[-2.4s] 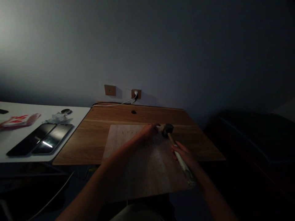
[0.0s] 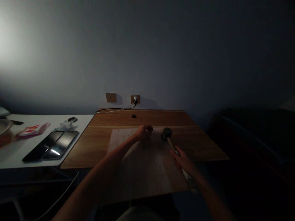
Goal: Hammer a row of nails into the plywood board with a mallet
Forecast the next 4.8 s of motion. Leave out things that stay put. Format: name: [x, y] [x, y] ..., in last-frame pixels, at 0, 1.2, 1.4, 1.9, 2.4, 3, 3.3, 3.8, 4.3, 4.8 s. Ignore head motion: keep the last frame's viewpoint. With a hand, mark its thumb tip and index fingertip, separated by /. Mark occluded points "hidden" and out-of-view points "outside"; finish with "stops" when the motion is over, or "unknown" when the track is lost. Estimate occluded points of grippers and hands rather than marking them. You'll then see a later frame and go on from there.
rubber mallet with wooden handle: [176, 155] [168, 148] [166, 149] [169, 149] [171, 152] [172, 152] [170, 153] [161, 149] [161, 149] [167, 149]
left hand: [149, 134]/[153, 132] [150, 135]/[154, 129] [151, 135]/[153, 128] [147, 138]/[151, 132] [147, 142]/[149, 143] [144, 133]/[148, 129] [144, 136]/[147, 134] [145, 136]/[148, 128] [145, 136]/[146, 129] [145, 142]/[145, 144]
right hand: [169, 150]/[169, 147] [161, 144]/[161, 141] [159, 145]/[159, 141] [162, 145]/[163, 141] [163, 147]/[164, 142] [165, 147]/[164, 144] [164, 149]/[163, 145] [154, 145]/[154, 143] [154, 146]/[154, 144] [160, 145]/[161, 145]

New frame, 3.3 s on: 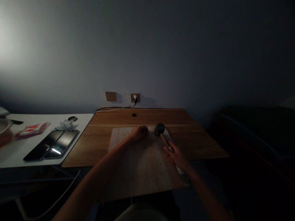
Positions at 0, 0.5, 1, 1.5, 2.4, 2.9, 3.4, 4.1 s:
rubber mallet with wooden handle: [171, 150] [162, 146] [161, 147] [168, 146] [165, 148] [159, 146] [157, 147] [157, 147]
left hand: [144, 134]/[147, 132] [145, 134]/[148, 126] [145, 134]/[146, 128] [146, 140]/[146, 142] [139, 133]/[142, 132] [139, 134]/[143, 128] stops
right hand: [164, 146]/[163, 143] [155, 143]/[154, 141] [154, 144]/[154, 142] [160, 142]/[161, 143] [158, 144]/[158, 144] [152, 142]/[152, 142] [150, 143]/[149, 140] [150, 144]/[149, 140]

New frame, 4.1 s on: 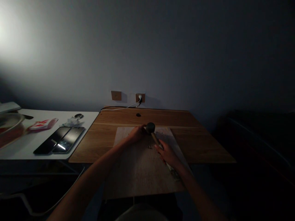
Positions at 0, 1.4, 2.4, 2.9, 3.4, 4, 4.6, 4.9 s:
rubber mallet with wooden handle: [162, 148] [166, 148] [156, 146] [161, 145] [170, 146] [160, 146] [152, 146] [152, 147]
left hand: [145, 134]/[148, 127] [139, 132]/[142, 133] [139, 134]/[142, 126] [142, 134]/[142, 129] [155, 146]/[156, 148] [134, 134]/[138, 133] [135, 135]/[138, 125] [137, 135]/[138, 125]
right hand: [155, 144]/[154, 141] [159, 145]/[160, 146] [149, 143]/[149, 138] [154, 142]/[154, 140] [163, 142]/[162, 141] [153, 142]/[155, 145] [145, 144]/[145, 140] [145, 144]/[144, 141]

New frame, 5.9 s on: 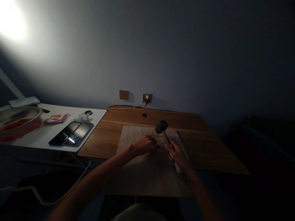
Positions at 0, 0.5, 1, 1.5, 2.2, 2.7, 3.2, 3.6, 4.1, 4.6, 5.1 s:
rubber mallet with wooden handle: [171, 149] [165, 149] [156, 146] [153, 146] [157, 146] [170, 146] [162, 149] [153, 145] [149, 146] [148, 147] [155, 155]
left hand: [155, 147]/[156, 148] [135, 133]/[138, 132] [136, 134]/[140, 133] [136, 134]/[139, 125] [138, 134]/[141, 127] [160, 148]/[161, 150] [133, 132]/[136, 131] [131, 134]/[135, 133] [132, 134]/[135, 127] stops
right hand: [164, 144]/[165, 146] [158, 144]/[160, 147] [150, 142]/[151, 144] [145, 143]/[145, 140] [151, 142]/[150, 139] [164, 141]/[165, 144] [157, 144]/[158, 146] [145, 142]/[147, 144] [141, 142]/[142, 144] [140, 144]/[140, 144] [150, 147]/[149, 146]

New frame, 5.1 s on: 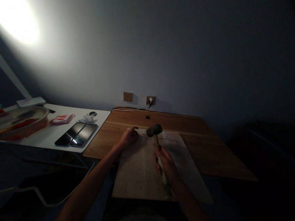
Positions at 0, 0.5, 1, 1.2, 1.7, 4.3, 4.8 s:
plywood board: [155, 163] [155, 163] [156, 162] [155, 161] [192, 161] [197, 164] [177, 162]
left hand: [136, 137]/[138, 129] [136, 136]/[138, 130] [124, 151]/[125, 147] [127, 165]/[128, 155] [172, 176]/[174, 162] [171, 149]/[167, 150] [150, 149]/[147, 152]
right hand: [156, 149]/[154, 148] [161, 165]/[160, 161] [182, 173]/[178, 166] [186, 174]/[183, 166] [226, 173]/[222, 169] unknown

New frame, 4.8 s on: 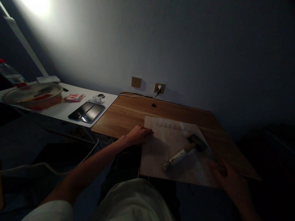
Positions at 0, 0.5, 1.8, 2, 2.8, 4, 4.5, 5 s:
rubber mallet with wooden handle: [185, 152] [185, 152] [163, 153] stops
plywood board: [177, 149] [157, 146] [155, 148] stops
small metal nail: [142, 120] [142, 120] [139, 120] [139, 120] [141, 114] hidden hidden hidden
left hand: [152, 134]/[149, 136] [134, 132]/[133, 134] [136, 122]/[141, 120] [136, 122]/[141, 119] [140, 114]/[143, 113] [145, 113]/[144, 116] [146, 119]/[146, 120] [148, 123]/[147, 123]
right hand: [211, 163]/[215, 159] [195, 163]/[195, 158] [183, 148]/[184, 140] [185, 141]/[185, 136] [172, 126]/[170, 127] [165, 125]/[164, 126] [165, 119]/[164, 120] [162, 119]/[165, 124]

